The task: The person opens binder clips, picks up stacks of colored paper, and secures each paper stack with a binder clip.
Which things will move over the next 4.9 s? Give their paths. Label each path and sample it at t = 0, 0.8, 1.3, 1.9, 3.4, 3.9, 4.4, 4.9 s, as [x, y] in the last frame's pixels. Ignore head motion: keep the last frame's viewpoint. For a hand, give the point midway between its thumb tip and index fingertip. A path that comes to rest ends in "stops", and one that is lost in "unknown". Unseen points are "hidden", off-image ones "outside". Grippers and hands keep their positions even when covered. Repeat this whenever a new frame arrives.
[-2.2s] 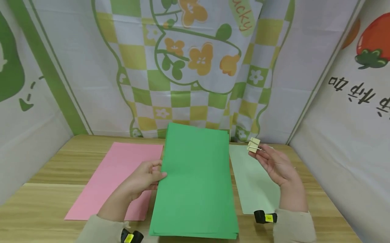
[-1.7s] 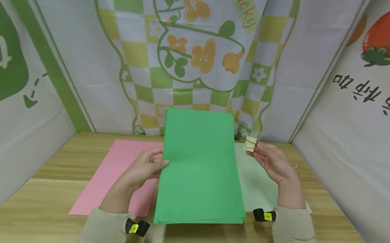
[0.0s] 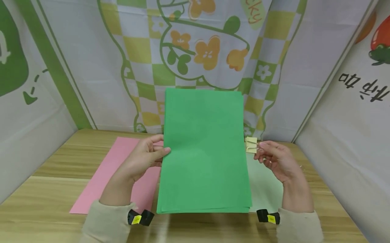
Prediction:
dark green paper stack: [204, 149] [209, 153] [210, 153] [211, 153] [207, 181] [207, 193] [206, 197] [207, 196]
yellow binder clip: [251, 145] [246, 146] [247, 145] [248, 145] [239, 172] [237, 187] [235, 191] [234, 189]
left hand: [167, 142] [172, 146] [173, 146] [173, 148] [166, 179] [168, 192] [171, 196] [175, 192]
right hand: [252, 146] [247, 148] [247, 146] [248, 146] [239, 172] [237, 186] [238, 191] [235, 188]

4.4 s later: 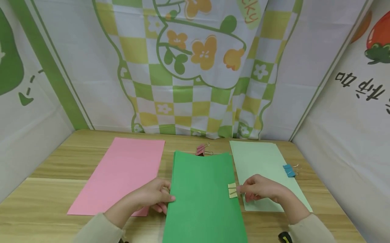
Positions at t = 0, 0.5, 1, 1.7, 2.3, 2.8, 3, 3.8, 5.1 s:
left hand: [169, 196] [173, 192] [171, 189] [170, 183] [165, 176] [162, 167] [159, 171] [150, 175] unknown
right hand: [235, 191] [233, 187] [232, 182] [230, 184] [229, 182] [225, 161] [221, 155] [208, 142] [202, 143]

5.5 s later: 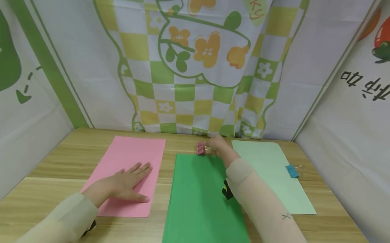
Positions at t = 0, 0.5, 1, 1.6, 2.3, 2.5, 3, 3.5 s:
pink binder clip: [201, 148] [202, 155] [200, 156] [201, 147] [215, 145] [218, 146] [227, 146] [229, 146]
pink paper stack: [125, 167] [125, 167] [125, 167] [125, 167] [127, 174] [127, 174] [136, 177] [136, 177]
right hand: [201, 143] [199, 147] [202, 150] [206, 143] [218, 144] [219, 145] [225, 144] [227, 145]

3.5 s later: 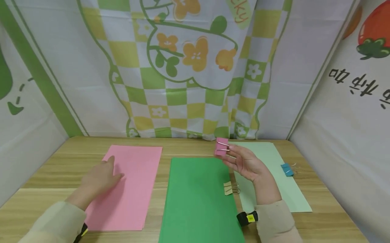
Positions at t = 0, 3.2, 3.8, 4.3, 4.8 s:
pink paper stack: [126, 184] hidden hidden [158, 157] [170, 156]

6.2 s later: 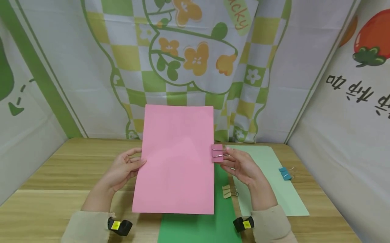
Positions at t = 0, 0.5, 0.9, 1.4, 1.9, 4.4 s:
pink binder clip: [218, 153] [215, 153] [213, 154] [213, 154] [206, 158] hidden
right hand: [218, 150] [215, 150] [214, 150] [213, 150] [207, 156] unknown

